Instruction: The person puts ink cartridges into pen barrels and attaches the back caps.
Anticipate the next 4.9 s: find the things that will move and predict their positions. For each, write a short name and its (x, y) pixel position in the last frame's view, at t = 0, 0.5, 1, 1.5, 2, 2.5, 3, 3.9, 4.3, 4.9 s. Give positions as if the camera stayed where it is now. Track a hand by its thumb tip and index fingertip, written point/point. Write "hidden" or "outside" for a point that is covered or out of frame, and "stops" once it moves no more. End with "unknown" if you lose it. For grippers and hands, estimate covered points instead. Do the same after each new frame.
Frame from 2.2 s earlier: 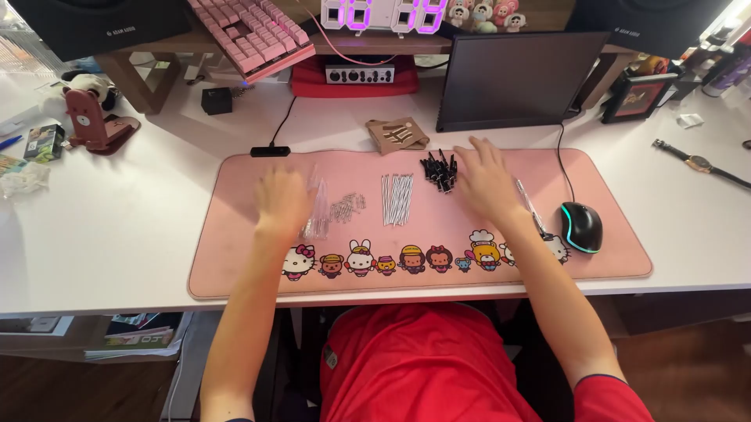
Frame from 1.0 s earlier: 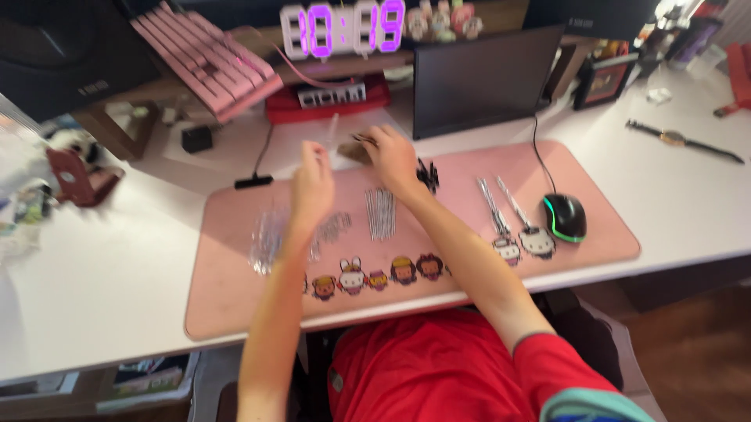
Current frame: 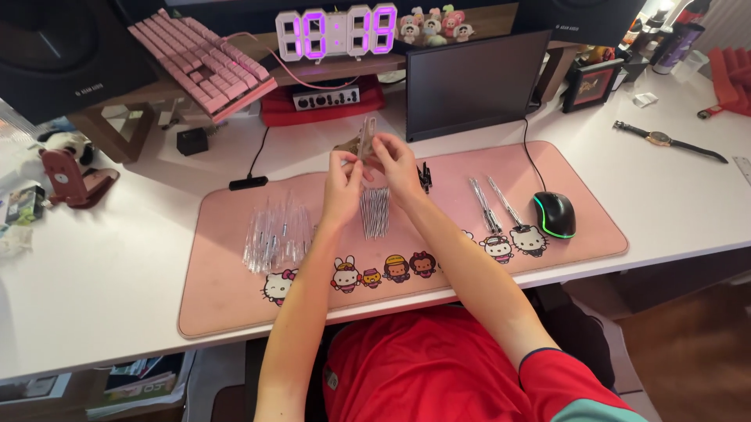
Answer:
brown patterned sock: (365, 141) (364, 144) (364, 148) (358, 151) (357, 146) (350, 148) (323, 110) (355, 157) (357, 163) (363, 150)
clear plastic pen barrel: (363, 142) (366, 145) (339, 136) (353, 142) (360, 150) (357, 143) (309, 129) (342, 168) (323, 139) (358, 146)
left hand: (358, 163)/(357, 160) (364, 164)/(361, 162) (340, 159)/(337, 156) (345, 160)/(346, 156) (356, 158)/(358, 158) (351, 159)/(353, 153) (364, 150)/(322, 137) (330, 173)/(324, 180) (337, 157)/(333, 153) (354, 160)/(354, 153)
right hand: (373, 137)/(368, 136) (371, 140)/(371, 138) (376, 137)/(373, 136) (364, 142)/(363, 136) (365, 146)/(362, 142) (357, 157)/(359, 140) (339, 96)/(330, 74) (388, 121)/(379, 111) (385, 136)/(381, 120) (364, 149)/(367, 136)

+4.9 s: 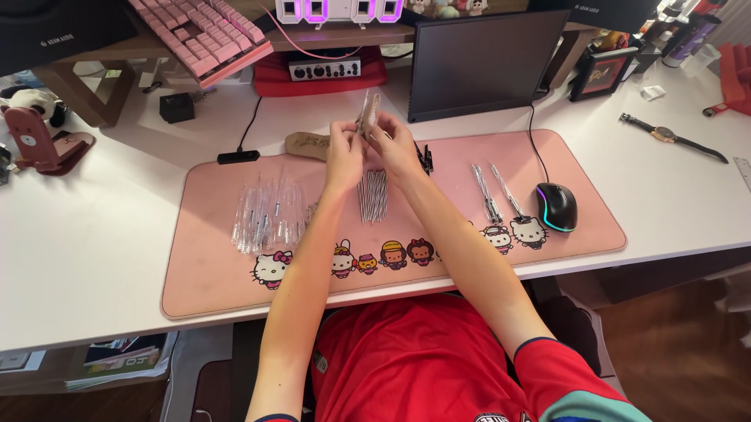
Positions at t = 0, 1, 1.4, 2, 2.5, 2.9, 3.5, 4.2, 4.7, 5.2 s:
clear plastic pen barrel: (360, 121) (363, 131) (363, 137) (361, 136) (358, 137) (355, 139) (357, 138) (358, 140) stops
left hand: (356, 136)/(355, 129) (365, 139)/(358, 139) (364, 140)/(357, 140) (364, 142)/(356, 140) (364, 138)/(355, 138) (362, 138)/(353, 138) (361, 141)/(352, 140) (364, 142)/(356, 142) (367, 148)/(357, 146) (364, 149)/(355, 147)
right hand: (367, 125)/(370, 111) (366, 114)/(364, 121) (371, 109)/(368, 114) (377, 109)/(374, 114) (375, 111)/(371, 115) (367, 115)/(365, 118) (374, 112)/(374, 114) stops

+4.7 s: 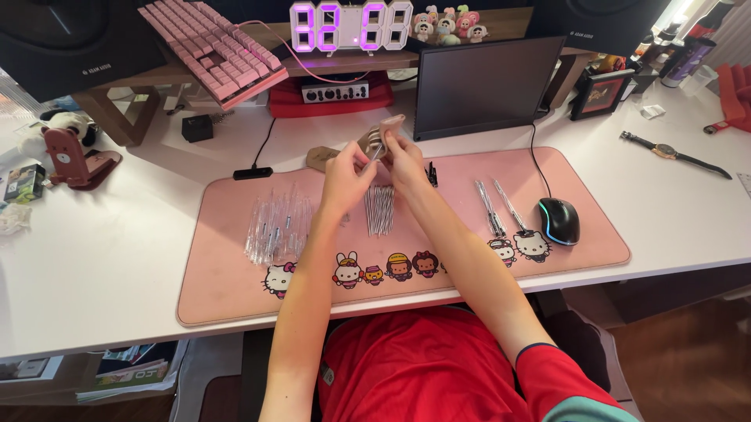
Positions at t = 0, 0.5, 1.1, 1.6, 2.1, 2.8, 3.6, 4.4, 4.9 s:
clear plastic pen barrel: (372, 158) (372, 159) (374, 160) (377, 158) (374, 156) (378, 155) (362, 144) (369, 144) (378, 155)
left hand: (375, 166)/(367, 164) (373, 167)/(364, 166) (377, 168)/(367, 167) (377, 168)/(369, 167) (375, 165)/(366, 164) (376, 166)/(368, 165) (367, 146)/(360, 139) (366, 141)/(365, 145) (372, 155)/(373, 161)

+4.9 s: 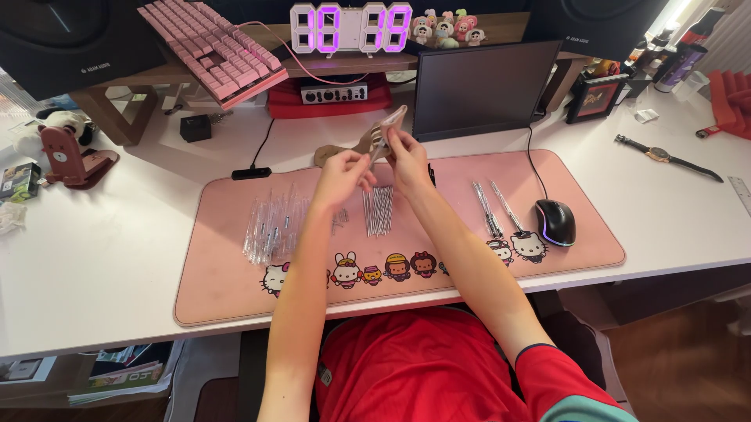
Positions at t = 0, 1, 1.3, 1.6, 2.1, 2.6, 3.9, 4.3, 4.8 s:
right hand: (388, 128)/(385, 130) (374, 132)/(372, 136) (390, 128)/(385, 130) (378, 133)/(375, 136) (377, 136)/(375, 138) (373, 135)/(371, 138) (389, 132)/(387, 134) (380, 133)/(378, 135) (377, 134)/(374, 136)

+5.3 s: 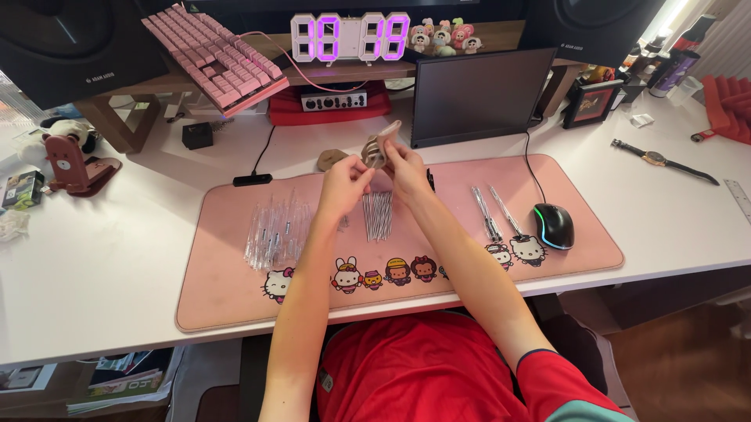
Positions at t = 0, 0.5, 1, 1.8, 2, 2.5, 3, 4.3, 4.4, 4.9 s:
clear plastic pen barrel: (374, 165) (376, 165) (379, 164) (376, 166) (376, 165) (375, 164) (359, 155) stops
left hand: (373, 173)/(370, 175) (374, 175)/(369, 175) (375, 176)/(370, 177) (373, 176)/(369, 176) (374, 179)/(369, 177) (371, 180)/(367, 177) (359, 154)/(356, 151) (365, 153)/(363, 154) stops

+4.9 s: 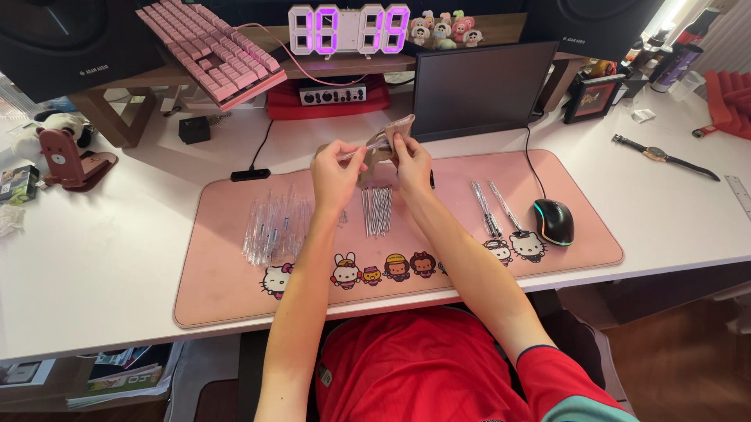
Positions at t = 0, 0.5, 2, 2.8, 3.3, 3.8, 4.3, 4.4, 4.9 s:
brown patterned sock: (379, 159) (380, 158) (372, 142) stops

